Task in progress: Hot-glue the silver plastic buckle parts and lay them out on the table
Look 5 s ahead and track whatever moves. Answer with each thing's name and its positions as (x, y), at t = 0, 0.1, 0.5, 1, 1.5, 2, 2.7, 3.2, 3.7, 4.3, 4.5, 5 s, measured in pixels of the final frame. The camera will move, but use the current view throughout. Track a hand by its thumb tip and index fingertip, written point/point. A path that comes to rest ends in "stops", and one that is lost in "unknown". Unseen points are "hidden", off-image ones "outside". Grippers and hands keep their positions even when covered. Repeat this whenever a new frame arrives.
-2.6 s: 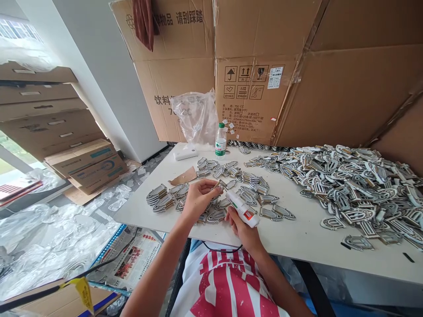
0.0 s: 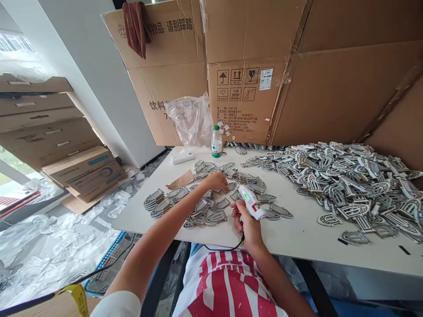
white hot glue gun: (251, 202) (250, 201) (253, 202) (253, 203) (253, 202) (254, 202) (252, 202) (240, 207) (240, 207) (241, 206) stops
silver plastic buckle part: hidden (232, 186) (220, 181) (220, 192) (228, 207) (229, 207) (220, 189) (218, 186) stops
right hand: (237, 200)/(233, 208) (237, 200)/(233, 208) (239, 201)/(234, 208) (239, 200)/(234, 208) (236, 201)/(236, 206) (235, 201)/(238, 206) (239, 201)/(234, 205) (227, 207)/(222, 214) (228, 205)/(227, 221) (228, 206)/(222, 209) stops

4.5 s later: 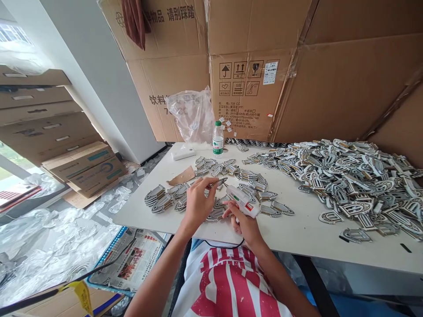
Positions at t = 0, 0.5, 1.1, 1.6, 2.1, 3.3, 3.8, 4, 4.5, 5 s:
silver plastic buckle part: (220, 182) (219, 182) (201, 171) (196, 177) (206, 181) (215, 186) stops
left hand: (217, 184)/(221, 181) (216, 184)/(219, 181) (207, 175)/(199, 168) (206, 176)/(200, 173) (215, 183)/(211, 177) (218, 187)/(215, 182) stops
right hand: (229, 202)/(223, 204) (228, 201)/(224, 203) (228, 203)/(222, 210) (229, 202)/(224, 209) (230, 203)/(224, 210) (226, 206)/(222, 214) (226, 205)/(224, 217) (226, 205)/(228, 221) (225, 205)/(228, 222) (225, 204)/(224, 216)

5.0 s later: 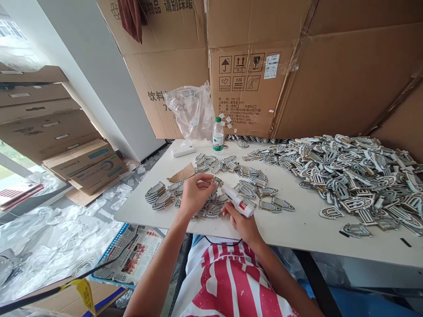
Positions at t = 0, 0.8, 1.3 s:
silver plastic buckle part: (215, 180) (196, 171) (142, 182)
left hand: (219, 184)/(215, 179) (198, 174)/(195, 170) (142, 182)/(141, 178)

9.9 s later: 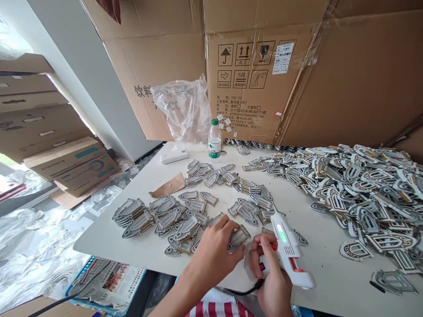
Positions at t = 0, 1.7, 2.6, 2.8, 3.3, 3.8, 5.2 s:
white hot glue gun: (288, 249) (249, 252) (250, 253) (251, 252) (255, 242) (256, 241) (251, 246)
silver plastic buckle part: (239, 237) (217, 216) (219, 214) (219, 214) (218, 211) (212, 208) (210, 209)
left hand: (239, 248)/(242, 236) (220, 218)/(216, 205) (216, 222)/(217, 210) (214, 222)/(218, 210) (212, 217)/(222, 211) (206, 213)/(209, 204) (214, 212)/(212, 205)
right hand: (262, 235)/(257, 249) (233, 248)/(235, 260) (233, 246)/(236, 262) (234, 243)/(232, 260) (235, 239)/(228, 242) (237, 243)/(229, 249) (233, 248)/(230, 256)

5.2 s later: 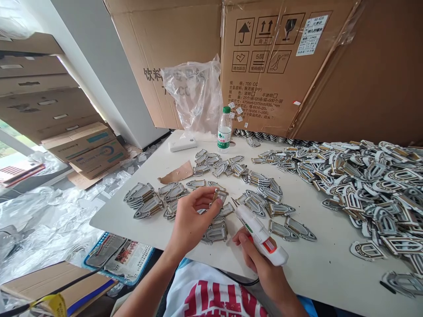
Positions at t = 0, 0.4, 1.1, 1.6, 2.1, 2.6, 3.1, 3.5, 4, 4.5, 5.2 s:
white hot glue gun: (259, 234) (258, 235) (258, 236) (258, 237) (257, 235) (258, 230) (292, 231) (290, 227) (299, 231) (295, 228) (270, 234)
silver plastic buckle part: (219, 196) (221, 197) (222, 198) (222, 199) (222, 198) (221, 196) (227, 199) hidden hidden hidden hidden
silver plastic buckle part: (243, 198) (243, 198) (243, 198) (243, 198) (243, 198) (243, 198) (243, 198) (243, 198) (247, 202) (251, 207) (236, 195)
left hand: (224, 199)/(220, 193) (228, 204)/(225, 197) (230, 206)/(225, 201) (230, 205)/(226, 201) (228, 205)/(226, 200) (222, 199)/(224, 194) (226, 199)/(233, 194) (222, 204)/(230, 201) (250, 201)/(255, 203) (244, 209)/(246, 211) (237, 200)/(232, 196)
right hand: (241, 234)/(236, 241) (239, 236)/(236, 246) (239, 233)/(239, 247) (239, 233)/(239, 247) (238, 230)/(233, 242) (240, 230)/(230, 233) (267, 223)/(256, 225) (267, 220)/(256, 222) (273, 219)/(264, 222) (273, 219)/(261, 223) (249, 229)/(239, 239)

